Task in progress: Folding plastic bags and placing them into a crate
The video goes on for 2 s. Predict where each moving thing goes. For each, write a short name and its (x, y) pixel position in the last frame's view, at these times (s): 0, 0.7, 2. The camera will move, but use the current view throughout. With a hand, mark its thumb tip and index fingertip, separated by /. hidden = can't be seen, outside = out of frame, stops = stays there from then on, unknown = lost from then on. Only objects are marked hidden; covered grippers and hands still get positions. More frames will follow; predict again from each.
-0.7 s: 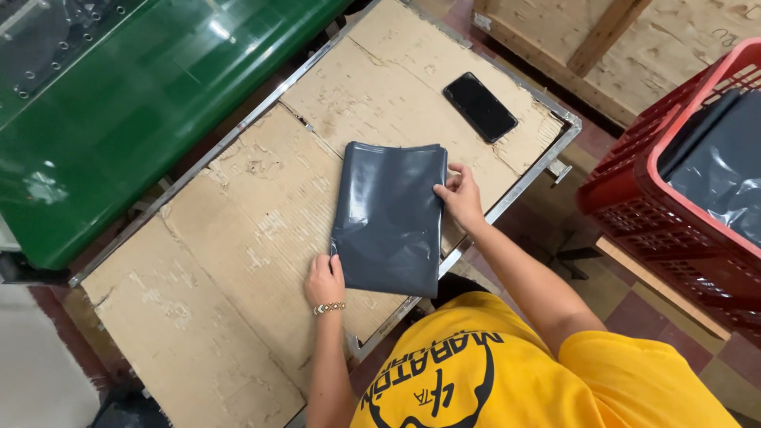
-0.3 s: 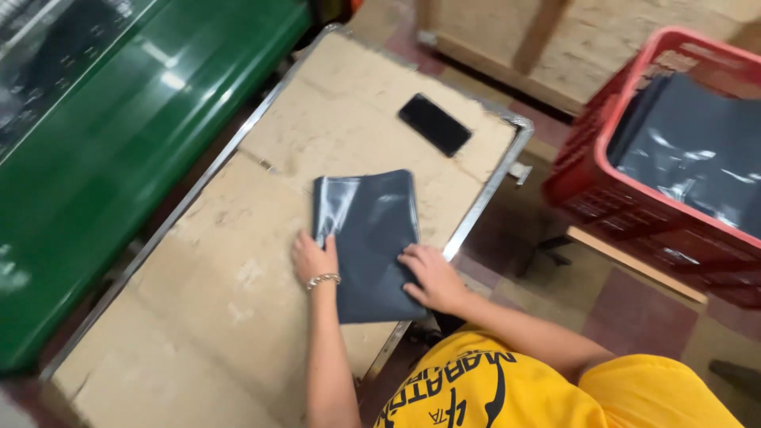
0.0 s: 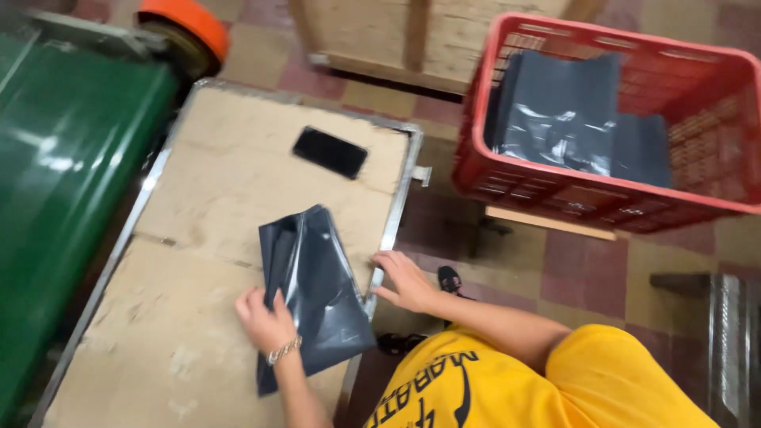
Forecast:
folded dark gray plastic bag: (313, 295) (746, 48) (613, 160)
left hand: (276, 292)/(266, 291) (590, 117)/(574, 98) (637, 136)/(635, 139)
right hand: (372, 288)/(373, 260) outside (654, 123)/(653, 125)

